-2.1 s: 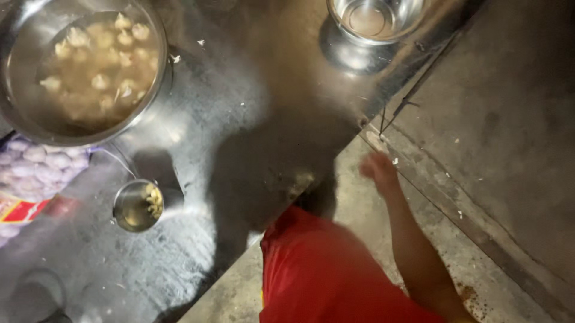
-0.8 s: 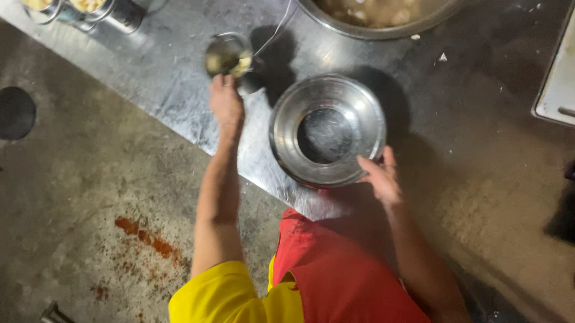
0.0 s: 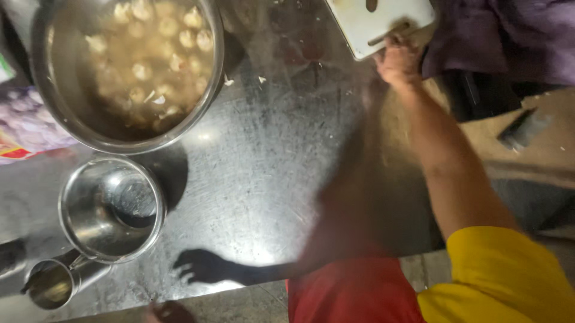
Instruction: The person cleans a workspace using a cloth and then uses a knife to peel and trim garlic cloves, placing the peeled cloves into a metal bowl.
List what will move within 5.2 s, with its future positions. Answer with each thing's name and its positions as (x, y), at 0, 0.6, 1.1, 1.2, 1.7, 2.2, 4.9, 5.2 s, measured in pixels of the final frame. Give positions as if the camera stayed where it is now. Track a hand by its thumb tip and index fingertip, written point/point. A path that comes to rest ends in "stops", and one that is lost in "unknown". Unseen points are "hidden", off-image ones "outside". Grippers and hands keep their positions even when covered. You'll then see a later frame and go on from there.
large steel basin of soaking garlic: (128, 63) (128, 63) (128, 63) (128, 63) (128, 63) (201, 53) (302, 67) (302, 67)
white cutting board: (377, 20) (367, 45) (321, 126) (306, 142) (261, 156) stops
wooden-handled knife: (371, 4) (371, 4) (309, 77) (285, 102) (249, 151) (232, 200) (201, 196) (196, 219)
purple ribbed cloth: (503, 36) (503, 36) (503, 36) (503, 36) (503, 36) (503, 36) (389, 100) (274, 226)
left hand: (150, 299)/(142, 297) (347, 130)/(340, 109) (316, 139)/(297, 130) (297, 162)/(279, 151) (272, 198)/(259, 191) (263, 226)/(266, 229) (227, 219)/(210, 224) (256, 237)/(229, 199)
right hand: (372, 56)/(383, 39) (347, 124)/(354, 103) (346, 212)/(345, 189) (341, 214)/(338, 196) (253, 67)/(254, 58) (256, 29)/(259, 26) (341, 88)/(331, 78) (238, 229)/(230, 225)

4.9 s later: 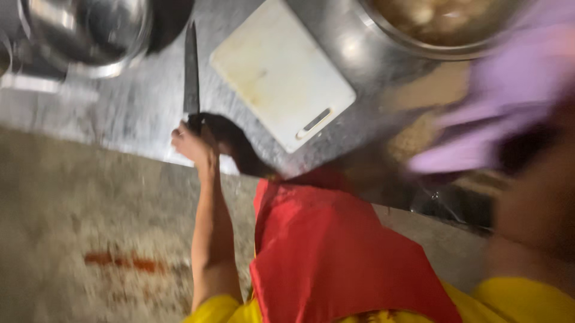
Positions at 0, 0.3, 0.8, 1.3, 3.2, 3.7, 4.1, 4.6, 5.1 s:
wooden-handled knife: (191, 81) (199, 103) (199, 103) (199, 103) (272, 119) (266, 115) (271, 78) (252, 92) (242, 104)
purple ribbed cloth: (503, 94) (316, 156) (341, 53) (280, 72) (217, 83) stops
gray rectangular whetstone: (538, 157) (538, 157) (538, 157) (538, 157) (538, 157) (538, 157) (538, 157) (309, 81) (298, 87)
left hand: (209, 122)/(186, 118) (294, 155)/(274, 102) (215, 83)/(215, 43) (243, 151)/(245, 144) (258, 166)/(255, 153) (262, 143)/(258, 132) (265, 106)/(261, 95) (253, 135)/(249, 125) (249, 147)/(246, 137)
right hand: (498, 57)/(494, 41) (316, 138)/(305, 130) (419, 27)/(412, 22) (348, 114)/(347, 108) (304, 96)/(303, 78) (284, 91)/(287, 60) unknown

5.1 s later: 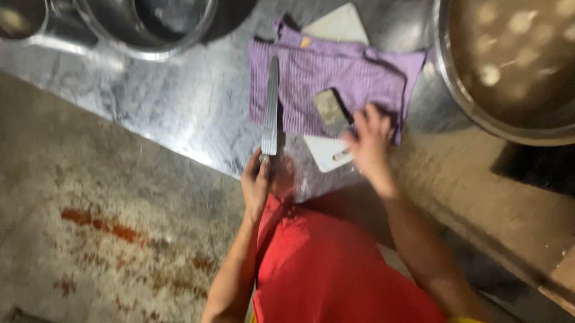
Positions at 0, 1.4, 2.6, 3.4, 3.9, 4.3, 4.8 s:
wooden-handled knife: (270, 117) (268, 135) (319, 129) (305, 167) (304, 161) (314, 136) (316, 133)
gray rectangular whetstone: (330, 109) (306, 146) (305, 154) stops
left hand: (267, 161)/(264, 148) (262, 190)/(254, 173) (297, 166)/(296, 150) (286, 194)/(284, 179) (287, 189)/(283, 173) (294, 173)/(292, 156) (296, 166)/(293, 150)
right hand: (346, 134)/(360, 111) (329, 156)/(325, 148) (326, 119)/(345, 85) (311, 146)/(330, 112) (311, 147)/(330, 113) (323, 124)/(339, 89) (324, 118)/(343, 84)

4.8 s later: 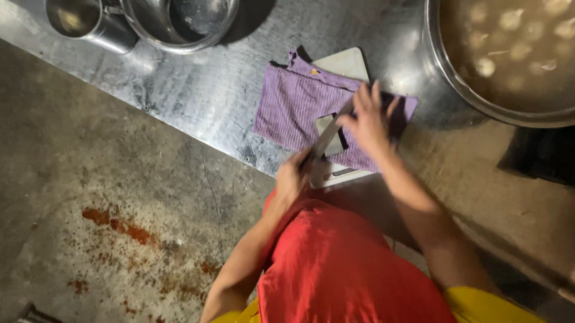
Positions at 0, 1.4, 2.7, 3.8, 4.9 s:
wooden-handled knife: (331, 133) (329, 127) (327, 115) (368, 68) (349, 146)
gray rectangular whetstone: (330, 135) (330, 135) (330, 135) (309, 128) (333, 131)
left hand: (310, 162)/(308, 148) (313, 150)/(311, 141) (310, 144)/(308, 131) (334, 144)/(301, 118) (323, 160)/(312, 134)
right hand: (338, 121)/(356, 92) (338, 114)/(353, 87) (338, 99)/(352, 72) (360, 148)/(361, 130) (377, 186)/(381, 167)

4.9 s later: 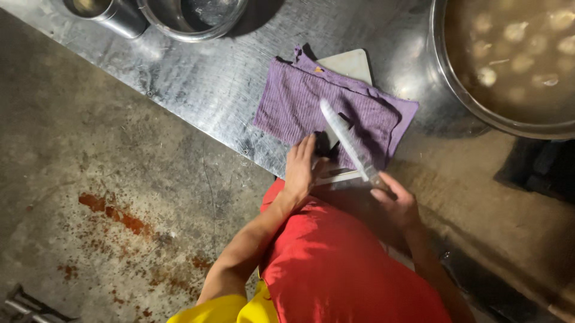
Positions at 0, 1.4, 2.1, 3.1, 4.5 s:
wooden-handled knife: (350, 148) (336, 150) (337, 121) (333, 108) (300, 97)
left hand: (324, 160)/(314, 134) (309, 143)/(326, 123) (310, 126)/(326, 107) (304, 113)/(322, 94) (305, 115)/(333, 118)
right hand: (376, 191)/(382, 171) (354, 183)/(360, 164) (354, 164)/(361, 147) (352, 149)/(358, 132) (342, 170)/(314, 164)

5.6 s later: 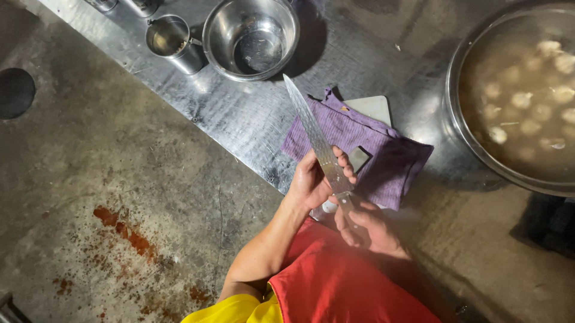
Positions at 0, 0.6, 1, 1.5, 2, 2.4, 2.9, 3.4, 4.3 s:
wooden-handled knife: (320, 145) (321, 152) (344, 167) (357, 161) (355, 161) (351, 183) (385, 122) (343, 103) (358, 166)
gray rectangular whetstone: (357, 160) (357, 160) (357, 160) (357, 160) (357, 160) (357, 160) (357, 165) (357, 169) (352, 175)
left hand: (319, 146)/(338, 153) (302, 134)/(330, 139) (335, 150)/(341, 149) (348, 150)/(327, 139) (346, 150)/(324, 136) (343, 164)/(328, 150) (352, 167)/(352, 169) (336, 167)/(329, 157) (339, 186)/(331, 185)
right hand: (354, 210)/(333, 201) (353, 215)/(336, 203) (366, 218)/(369, 201) (371, 198)/(379, 186) (369, 196)/(376, 183) (368, 216)/(373, 203) (365, 168)/(362, 161) (343, 181)/(368, 158) (371, 158)/(385, 142)

